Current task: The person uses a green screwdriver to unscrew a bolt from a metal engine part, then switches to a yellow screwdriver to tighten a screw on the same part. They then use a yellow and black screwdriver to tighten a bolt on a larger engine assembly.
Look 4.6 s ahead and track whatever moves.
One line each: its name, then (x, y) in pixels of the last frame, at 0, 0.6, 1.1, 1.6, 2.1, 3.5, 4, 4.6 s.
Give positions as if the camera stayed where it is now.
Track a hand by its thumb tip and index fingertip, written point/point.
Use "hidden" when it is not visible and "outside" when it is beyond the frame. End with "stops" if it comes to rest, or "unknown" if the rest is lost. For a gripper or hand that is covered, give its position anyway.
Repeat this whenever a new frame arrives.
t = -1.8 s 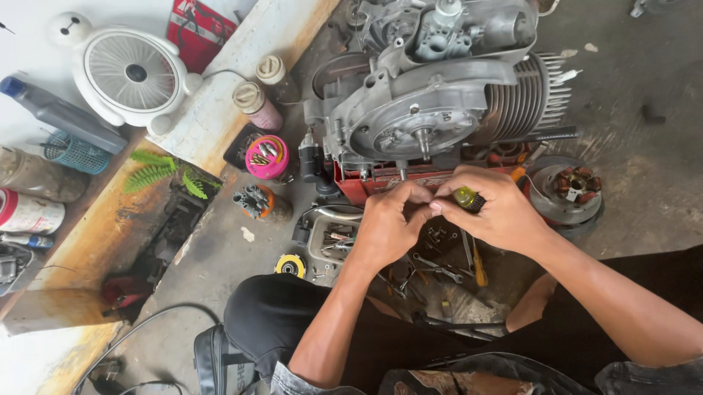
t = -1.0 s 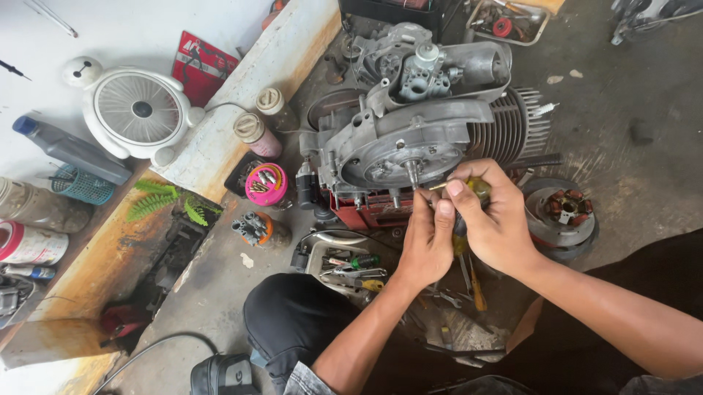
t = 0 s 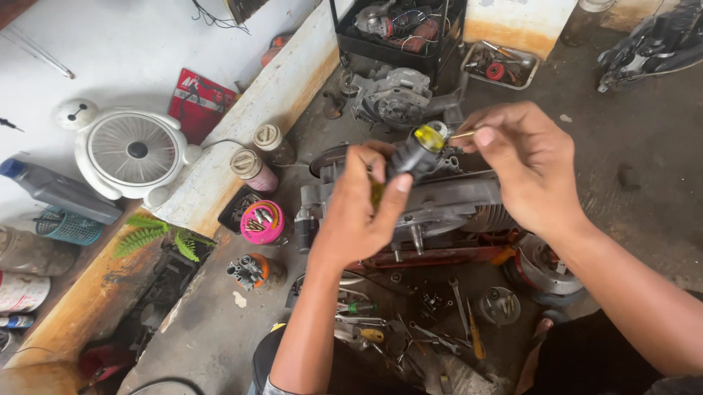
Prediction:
yellow and black screwdriver: (398, 172) (384, 128) (382, 126) (393, 106) (441, 50) (466, 87) (465, 84) (459, 83)
thin brass carburetor jet: (462, 135) (428, 141) (427, 146) hidden hidden hidden hidden hidden
brass carburetor jet: (369, 169) (361, 133) (358, 132) (358, 118) (403, 44) (416, 62) (417, 69) (407, 65)
left hand: (404, 179)/(382, 179) (391, 134)/(368, 145) (388, 132)/(367, 145) (388, 113)/(371, 130) (461, 39)/(418, 57) (479, 76)/(427, 71) (483, 80)/(426, 77) (465, 79)/(416, 79)
right hand: (480, 137)/(475, 131) (434, 137)/(431, 131) (433, 141)/(429, 142) (445, 134)/(422, 133) (435, 141)/(435, 133) (444, 143)/(481, 153) (448, 139)/(462, 154) (443, 142)/(444, 132)

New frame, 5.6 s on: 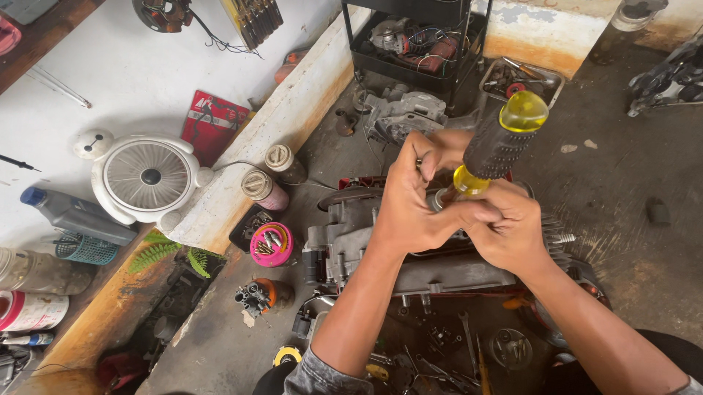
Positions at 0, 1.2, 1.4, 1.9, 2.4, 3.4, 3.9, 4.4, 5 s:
left hand: (485, 211)/(429, 178) (486, 202)/(436, 181) (471, 194)/(434, 183) (476, 195)/(438, 187) (488, 204)/(438, 181) (494, 203)/(443, 178) (496, 207)/(439, 173) (494, 214)/(440, 180) (491, 215)/(439, 180)
right hand: (453, 197)/(452, 207) (466, 199)/(462, 214) (465, 205)/(465, 216) (475, 204)/(472, 221) (474, 196)/(466, 222) (476, 199)/(470, 227) (465, 205)/(469, 221) (459, 201)/(465, 226) (459, 199)/(471, 227)

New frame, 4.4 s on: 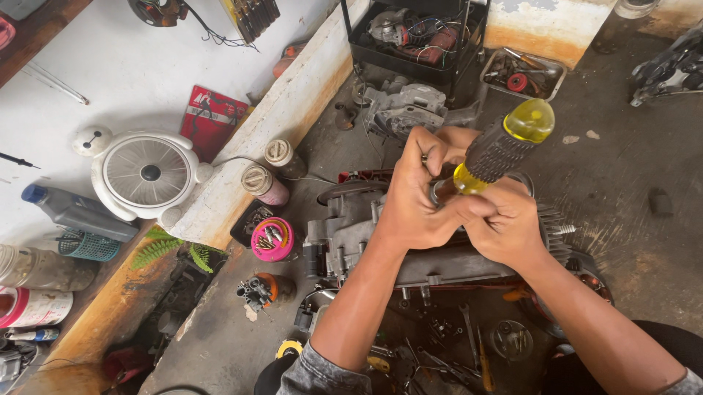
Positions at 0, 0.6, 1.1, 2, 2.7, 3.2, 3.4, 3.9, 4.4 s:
yellow and black screwdriver: (480, 167) (480, 170) (481, 169) (484, 171) (471, 154) (464, 171) (461, 169) (468, 169) (475, 163)
brass carburetor jet: (424, 158) (423, 156) (425, 158) (418, 153) (411, 145) (410, 155) (406, 157) (401, 160) (411, 153)
left hand: (492, 206)/(437, 172) (490, 208)/(437, 173) (475, 188)/(439, 174) (494, 203)/(432, 165) (471, 171)/(424, 158) (489, 201)/(423, 164) (485, 200)/(420, 172) (486, 198)/(418, 170) (495, 186)/(425, 162)
right hand: (458, 194)/(465, 219) (458, 192)/(470, 220) (464, 195)/(467, 213) (472, 191)/(470, 214) (480, 182)/(457, 153) (468, 203)/(450, 161) (467, 197)/(447, 157) (486, 193)/(462, 158) (489, 196)/(493, 201)

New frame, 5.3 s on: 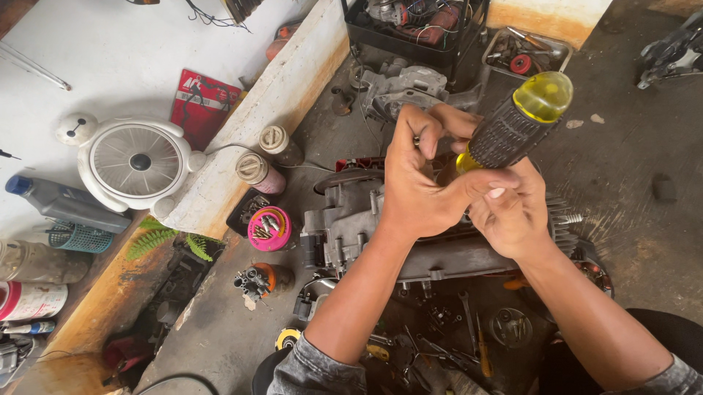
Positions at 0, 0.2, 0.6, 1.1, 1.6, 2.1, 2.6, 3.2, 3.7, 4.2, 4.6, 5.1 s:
brass carburetor jet: (416, 140) (427, 141) (416, 137) (413, 140) (424, 140) (412, 141) (430, 135) (414, 134) (413, 135) (424, 133) (410, 140) (420, 136)
left hand: (505, 176)/(430, 149) (489, 168)/(439, 155) (516, 178)/(435, 149) (507, 188)/(430, 152) (472, 163)/(439, 152) (507, 174)/(428, 150) (485, 158)/(445, 150) (485, 168)/(431, 144) (512, 174)/(432, 146) (491, 165)/(437, 146) (507, 180)/(430, 149) (480, 167)/(434, 146)
right hand: (492, 186)/(471, 146) (480, 190)/(485, 146) (476, 192)/(490, 139) (494, 202)/(473, 173) (465, 188)/(487, 147) (484, 201)/(492, 206) (475, 175)/(489, 145) (474, 191)/(469, 157) (475, 185)/(496, 156) (478, 190)/(487, 141) (480, 183)/(495, 166) (470, 189)/(475, 145)

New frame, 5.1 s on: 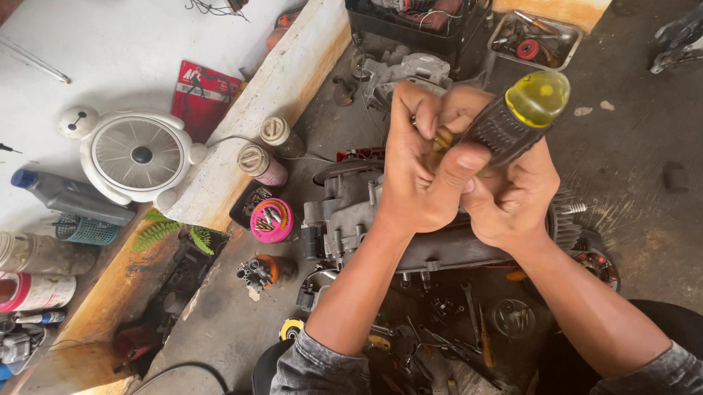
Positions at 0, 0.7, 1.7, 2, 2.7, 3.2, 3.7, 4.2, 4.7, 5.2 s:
yellow and black screwdriver: (483, 143) (476, 140) (474, 134) (474, 133) (481, 139) (485, 138) (464, 137) (463, 145) (473, 149) (480, 151)
brass carburetor jet: (413, 120) (401, 122) (397, 123) (400, 123) (411, 125) (414, 122) (399, 131) (389, 133) (398, 138) (410, 134)
left hand: (475, 151)/(429, 131) (494, 156)/(421, 131) (496, 154)/(418, 131) (493, 153)/(421, 129) (481, 155)/(432, 138) (489, 156)/(434, 130) (470, 158)/(413, 140) (498, 173)/(407, 143) (501, 184)/(415, 145) (500, 184)/(430, 142)
right hand: (468, 176)/(474, 131) (477, 183)/(464, 153) (485, 169)/(470, 154) (486, 170)/(486, 174) (474, 178)/(485, 140) (473, 163)/(510, 174) (474, 177)/(472, 156) (478, 190)/(480, 149) (490, 193)/(491, 125) (498, 208)/(500, 148)

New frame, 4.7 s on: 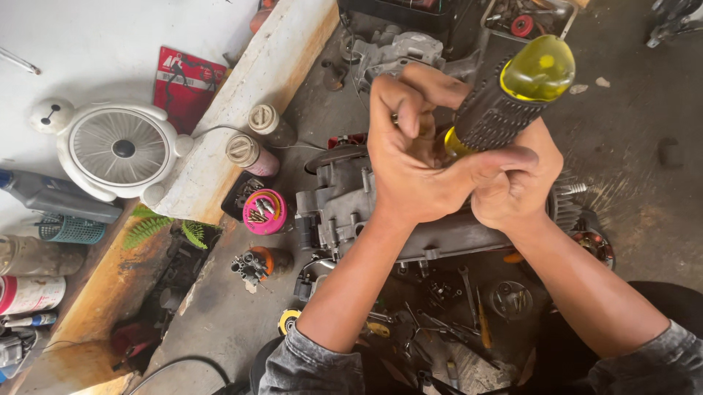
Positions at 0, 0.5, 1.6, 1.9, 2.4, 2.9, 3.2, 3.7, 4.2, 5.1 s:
yellow and black screwdriver: (475, 129) (483, 131) (566, 96) (561, 91) (554, 102) (548, 101) (549, 103) (554, 102) (551, 102) (572, 101)
brass carburetor jet: (394, 118) (407, 114) hidden hidden hidden hidden hidden hidden hidden (423, 167)
left hand: (509, 166)/(412, 126) (509, 166)/(429, 122) (409, 153)/(440, 138) (449, 177)/(455, 155) (441, 173)/(446, 158) (441, 173)/(455, 163) (444, 177)/(455, 167) (439, 177)/(446, 175) (438, 182)/(446, 176) (410, 153)/(411, 146)
right hand: (493, 177)/(492, 103) (502, 192)/(501, 127) (560, 124)/(540, 104) (552, 122)/(545, 88) (543, 131)/(541, 98) (538, 133)/(544, 92) (543, 131)/(548, 89) (547, 135)/(552, 88) (547, 134)/(548, 88) (560, 134)/(552, 119)

